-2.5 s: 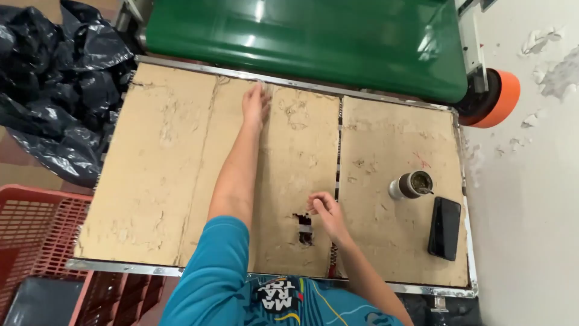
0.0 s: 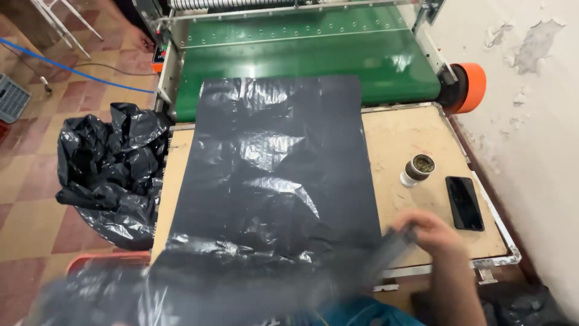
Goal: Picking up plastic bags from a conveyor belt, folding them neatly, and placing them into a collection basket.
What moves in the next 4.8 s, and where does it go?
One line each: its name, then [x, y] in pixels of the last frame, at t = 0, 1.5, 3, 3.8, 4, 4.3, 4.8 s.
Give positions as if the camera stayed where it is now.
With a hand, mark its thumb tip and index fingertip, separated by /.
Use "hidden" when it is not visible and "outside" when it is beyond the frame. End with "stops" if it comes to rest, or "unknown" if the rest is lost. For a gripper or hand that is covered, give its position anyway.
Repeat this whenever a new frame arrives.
black plastic bag: [267, 195] [275, 160] [277, 188] [278, 181] [281, 208] [288, 213] [295, 216]
right hand: [409, 241]/[400, 230] [390, 220]/[399, 230] [325, 134]/[325, 130] [355, 146]/[357, 144] [368, 170]/[363, 171] [365, 166]/[359, 160] [343, 159]/[342, 145]

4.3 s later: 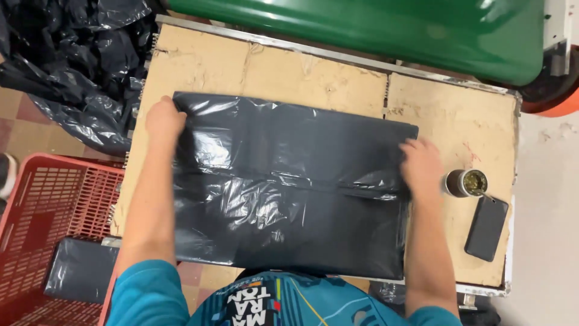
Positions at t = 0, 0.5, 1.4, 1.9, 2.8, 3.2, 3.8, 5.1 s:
black plastic bag: [291, 186] [296, 188] [283, 167] [284, 177] [285, 164] [297, 207] [335, 182] [300, 191]
left hand: [185, 113]/[173, 104] [212, 104]/[211, 95] [188, 218]/[191, 208] [286, 186]/[273, 155] [215, 219]/[217, 217] [282, 205]/[283, 213] [280, 190]/[274, 195] [218, 325]/[206, 285]
right hand: [400, 157]/[396, 146] [376, 135]/[380, 117] [382, 206]/[381, 199] [287, 173]/[299, 144] [282, 227]/[289, 196] [286, 264]/[282, 254] [335, 242]/[337, 236] [304, 215]/[309, 194]

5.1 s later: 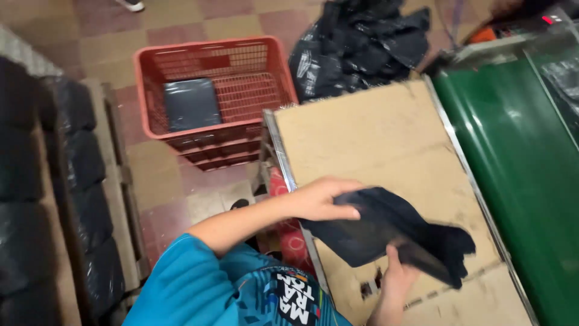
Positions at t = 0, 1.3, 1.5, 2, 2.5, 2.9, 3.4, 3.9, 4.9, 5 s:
black plastic bag: [389, 231] [200, 103] stops
left hand: [356, 212]/[370, 189] [157, 77]/[154, 75] [212, 110]/[214, 108] [325, 228]/[332, 224] [351, 287]/[366, 262] [357, 242]/[364, 229] [347, 221]/[351, 212] stops
right hand: [389, 242]/[401, 238] [208, 111]/[210, 103] [233, 131]/[234, 121] [361, 307]/[366, 303] outside outside outside outside outside outside

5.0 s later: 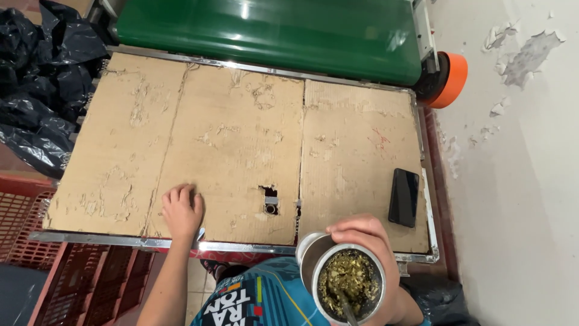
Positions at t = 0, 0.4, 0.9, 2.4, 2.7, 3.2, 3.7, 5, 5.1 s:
mate cup with metal straw: [344, 279] [354, 278] [362, 287] [379, 244] [379, 240] [375, 149] [388, 137] stops
black plastic bag: outside outside outside outside outside outside [222, 3] [181, 140] [194, 117]
left hand: [197, 196]/[193, 187] [198, 195]/[194, 186] [196, 195]/[193, 187] [198, 194]/[194, 185] [198, 194]/[194, 186] [236, 122]/[234, 121] [228, 57]/[232, 59] [159, 184]/[165, 178] [173, 143]/[172, 136]
right hand: [352, 317]/[336, 237] [361, 272]/[341, 236] [371, 265]/[351, 243] [362, 269]/[378, 206] [361, 261]/[379, 203] [362, 156]/[386, 137] [378, 138]/[401, 124] [286, 173]/[307, 160] [274, 129]/[293, 118]

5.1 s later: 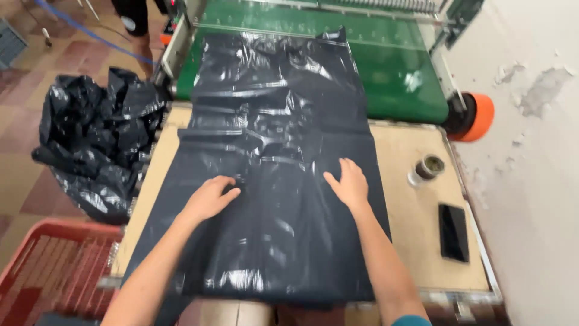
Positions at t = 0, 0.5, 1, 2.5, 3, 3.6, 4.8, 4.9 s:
black plastic bag: [271, 168] [274, 136] [273, 129] [278, 209] [290, 195] [293, 170] stops
left hand: [239, 190]/[234, 183] [260, 97]/[247, 89] [268, 78]/[257, 69] [235, 286]/[218, 267] [242, 315]/[226, 285] outside outside outside
right hand: [326, 173]/[341, 161] [306, 83]/[319, 80] [311, 67]/[321, 63] [378, 246]/[380, 246] [368, 273]/[378, 254] [353, 317]/[351, 318] outside/[341, 324] [355, 323]/[355, 305]

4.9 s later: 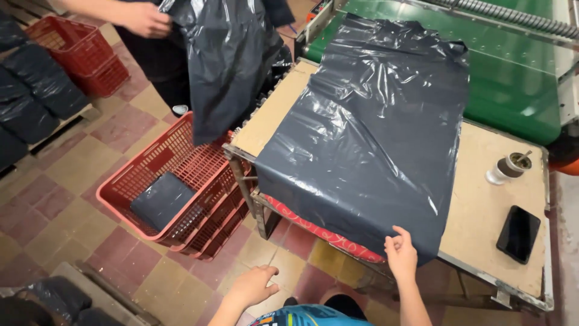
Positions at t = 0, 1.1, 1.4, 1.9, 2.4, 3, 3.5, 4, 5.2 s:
black plastic bag: [226, 59] [226, 59] [226, 59] [226, 59] [226, 59] [226, 59] [360, 132] [355, 121] [353, 92]
left hand: [279, 287]/[276, 275] [372, 295]/[364, 295] [371, 290]/[364, 290] [375, 294]/[369, 290] [380, 297]/[376, 290] [394, 305]/[391, 297] [395, 313]/[392, 308] [372, 280]/[370, 276] [306, 164]/[304, 152]
right hand: [389, 239]/[394, 229] [414, 222]/[405, 216] [415, 223]/[408, 220] [421, 233]/[418, 230] [430, 226]/[424, 225] [430, 186]/[411, 188] [379, 132]/[390, 132] [377, 152]/[386, 142] [427, 214]/[439, 209]

